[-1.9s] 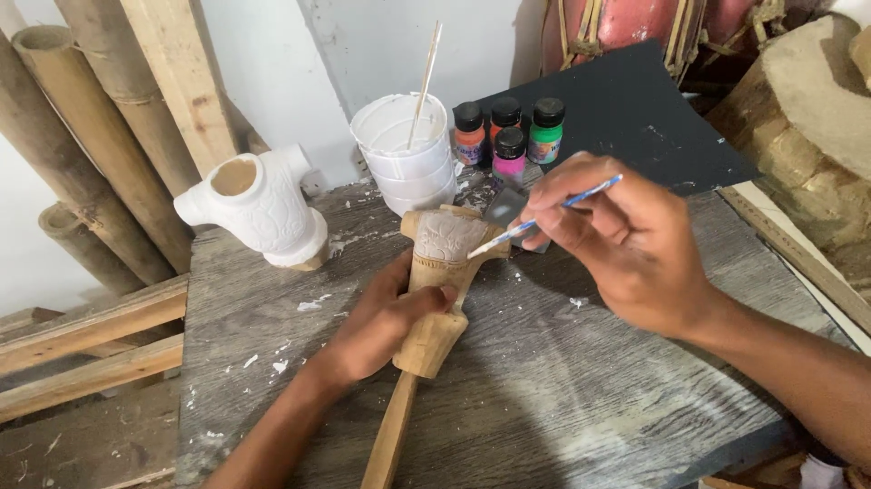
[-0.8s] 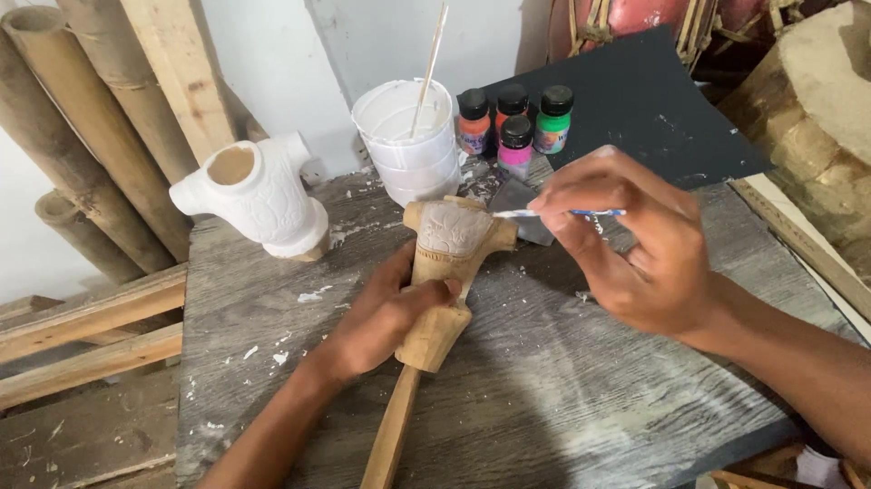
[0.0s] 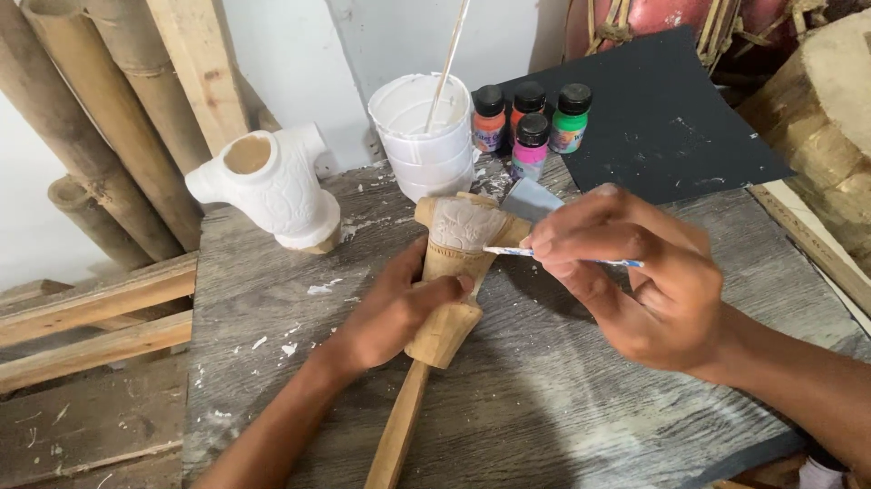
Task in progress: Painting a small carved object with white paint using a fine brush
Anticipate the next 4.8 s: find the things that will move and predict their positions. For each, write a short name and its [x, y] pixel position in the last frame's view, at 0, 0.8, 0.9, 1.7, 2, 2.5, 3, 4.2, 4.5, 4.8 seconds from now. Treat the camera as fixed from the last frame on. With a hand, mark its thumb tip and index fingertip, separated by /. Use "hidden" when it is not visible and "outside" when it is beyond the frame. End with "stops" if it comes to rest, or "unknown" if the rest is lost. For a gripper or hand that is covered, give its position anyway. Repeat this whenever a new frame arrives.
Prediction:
fine blue-handled paintbrush: [562, 257] [534, 291] [529, 294] [532, 287] [553, 279] [551, 274] [551, 266] [585, 194] [587, 193] [591, 185]
right hand: [563, 264]/[547, 254] [537, 292]/[528, 302] [527, 297]/[524, 309] [530, 297]/[525, 301] [554, 277]/[553, 283] [559, 280]/[550, 278] [545, 276]/[545, 265] [584, 199]/[574, 187] [588, 193]/[579, 184] [592, 183]/[585, 171]

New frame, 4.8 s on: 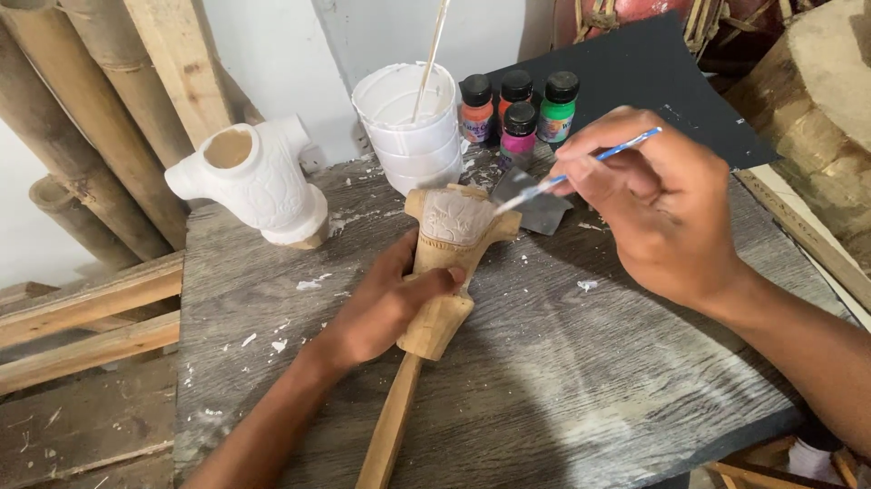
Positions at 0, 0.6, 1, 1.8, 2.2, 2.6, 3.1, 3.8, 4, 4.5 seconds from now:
fine blue-handled paintbrush: [576, 171] [573, 158] [572, 155] [567, 166] [561, 185] [552, 200] [560, 172] [558, 176] [556, 178] [572, 164]
left hand: [459, 275]/[466, 246] [458, 272]/[466, 234] [457, 275]/[468, 245] [457, 276]/[471, 240] [457, 277]/[468, 237] [456, 277]/[470, 237] [458, 276]/[469, 242] [457, 274]/[466, 245] [457, 276]/[467, 238] [474, 284]/[460, 263]
right hand: [576, 169]/[570, 157] [581, 159]/[569, 151] [582, 155]/[571, 148] [582, 172]/[568, 161] [571, 200]/[556, 186] [573, 207]/[556, 189] [581, 175]/[561, 168] [568, 183]/[551, 173] [575, 178]/[557, 173] [586, 161]/[570, 156]

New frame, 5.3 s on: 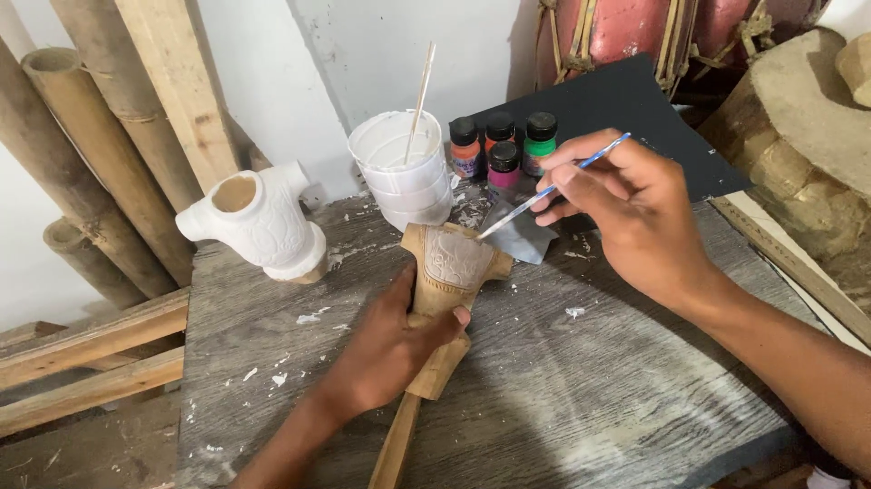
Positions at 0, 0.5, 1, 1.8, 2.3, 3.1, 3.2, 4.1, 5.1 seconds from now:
fine blue-handled paintbrush: [553, 186] [542, 186] [543, 186] [544, 188] [545, 191] [543, 208] [543, 215] [540, 221] [538, 248]
right hand: [557, 176]/[545, 169] [549, 179]/[537, 170] [549, 176]/[541, 168] [550, 178]/[538, 171] [552, 183]/[541, 175] [554, 204]/[541, 198] [555, 213]/[540, 207] [540, 221]/[530, 217] [537, 249]/[527, 245]

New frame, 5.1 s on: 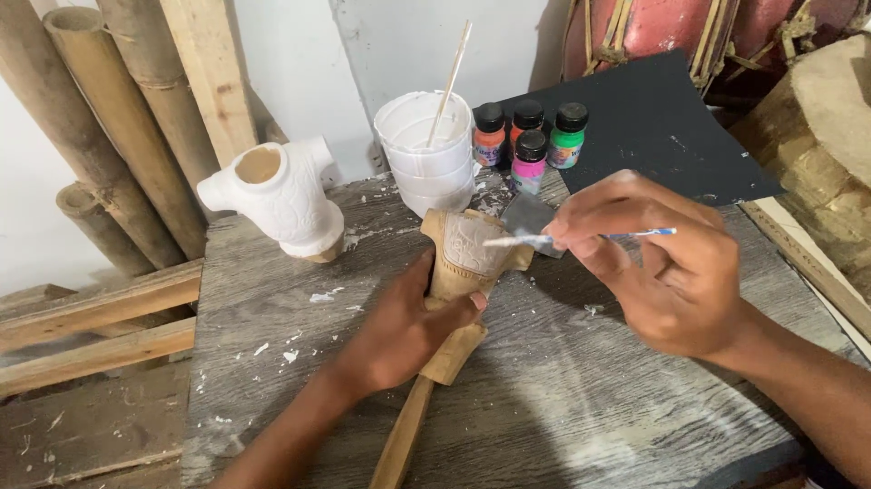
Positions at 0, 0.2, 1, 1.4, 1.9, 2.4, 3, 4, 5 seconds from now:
fine blue-handled paintbrush: [578, 238] [577, 246] [575, 271] [574, 269] [573, 265] [575, 229] [559, 241] [579, 233] [574, 240]
right hand: [577, 238]/[566, 233] [573, 256]/[562, 249] [569, 274]/[559, 271] [571, 273]/[562, 267] [572, 268]/[557, 259] [576, 228]/[566, 222] [564, 249]/[555, 242] [576, 232]/[562, 225] [580, 242]/[562, 237]

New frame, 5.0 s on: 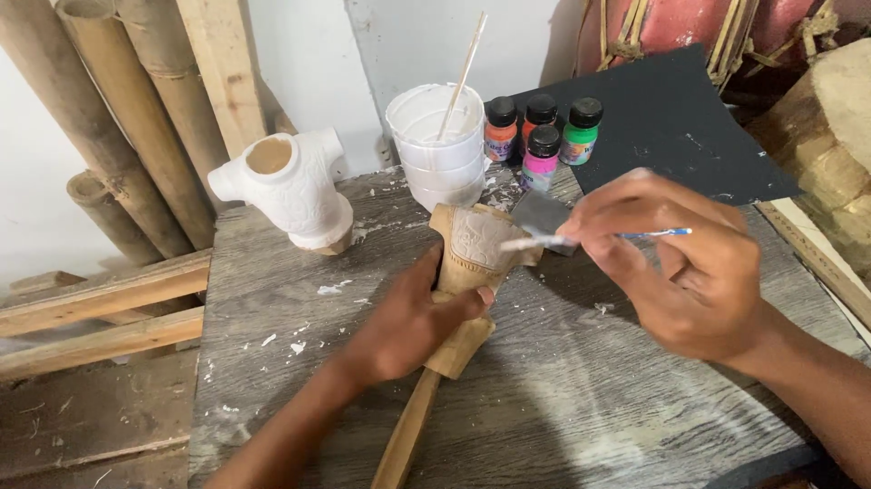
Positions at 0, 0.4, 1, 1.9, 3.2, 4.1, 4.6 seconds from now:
fine blue-handled paintbrush: [593, 238] [593, 241] [592, 237] [588, 235] [602, 206] [591, 78] [463, 106]
left hand: [488, 292]/[486, 259] [484, 293]/[481, 263] [483, 293]/[492, 259] [479, 291]/[482, 273] [484, 292]/[488, 271] [488, 305]/[483, 297] [482, 299]/[478, 287]
right hand: [600, 240]/[581, 234] [595, 244]/[571, 236] [589, 235]/[569, 227] [587, 235]/[570, 234] [597, 204]/[584, 207] [587, 58]/[617, 38] [459, 99]/[449, 114]

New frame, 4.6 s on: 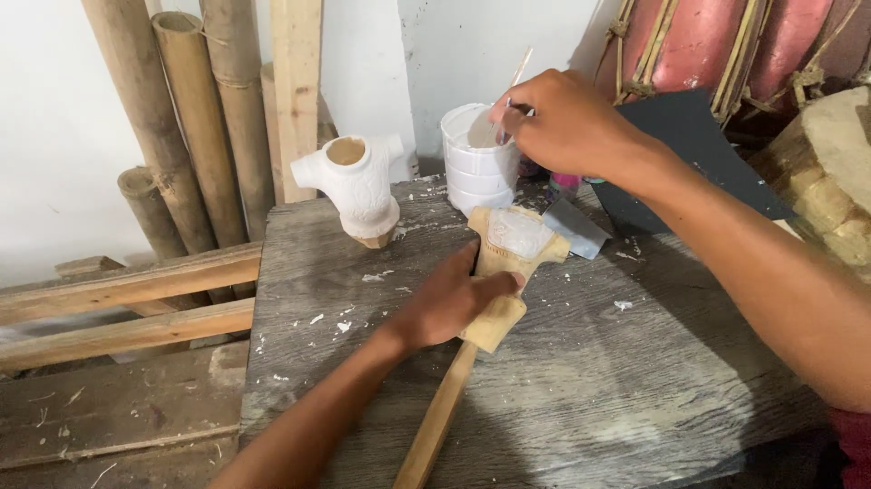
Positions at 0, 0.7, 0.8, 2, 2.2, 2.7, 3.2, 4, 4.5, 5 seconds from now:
fine blue-handled paintbrush: [509, 120] [568, 68] [564, 75] [564, 92] [570, 89] [576, 91] [581, 95] [602, 87] [607, 110] [614, 164]
left hand: [520, 282]/[513, 274] [520, 285]/[511, 276] [517, 285]/[511, 276] [521, 283]/[511, 278] [520, 283]/[515, 273] [520, 281]/[514, 274] [520, 281]/[514, 274] [522, 278]/[520, 271] [524, 291]/[513, 258] [543, 283]/[516, 240]
right hand: [508, 113]/[495, 127] [619, 23]/[597, 49] [608, 30]/[589, 54] [572, 82]/[573, 67] [578, 75]/[581, 69] [579, 75]/[592, 74] [586, 76]/[599, 77] [621, 64]/[624, 80] [632, 94]/[625, 97] [628, 142]/[626, 143]

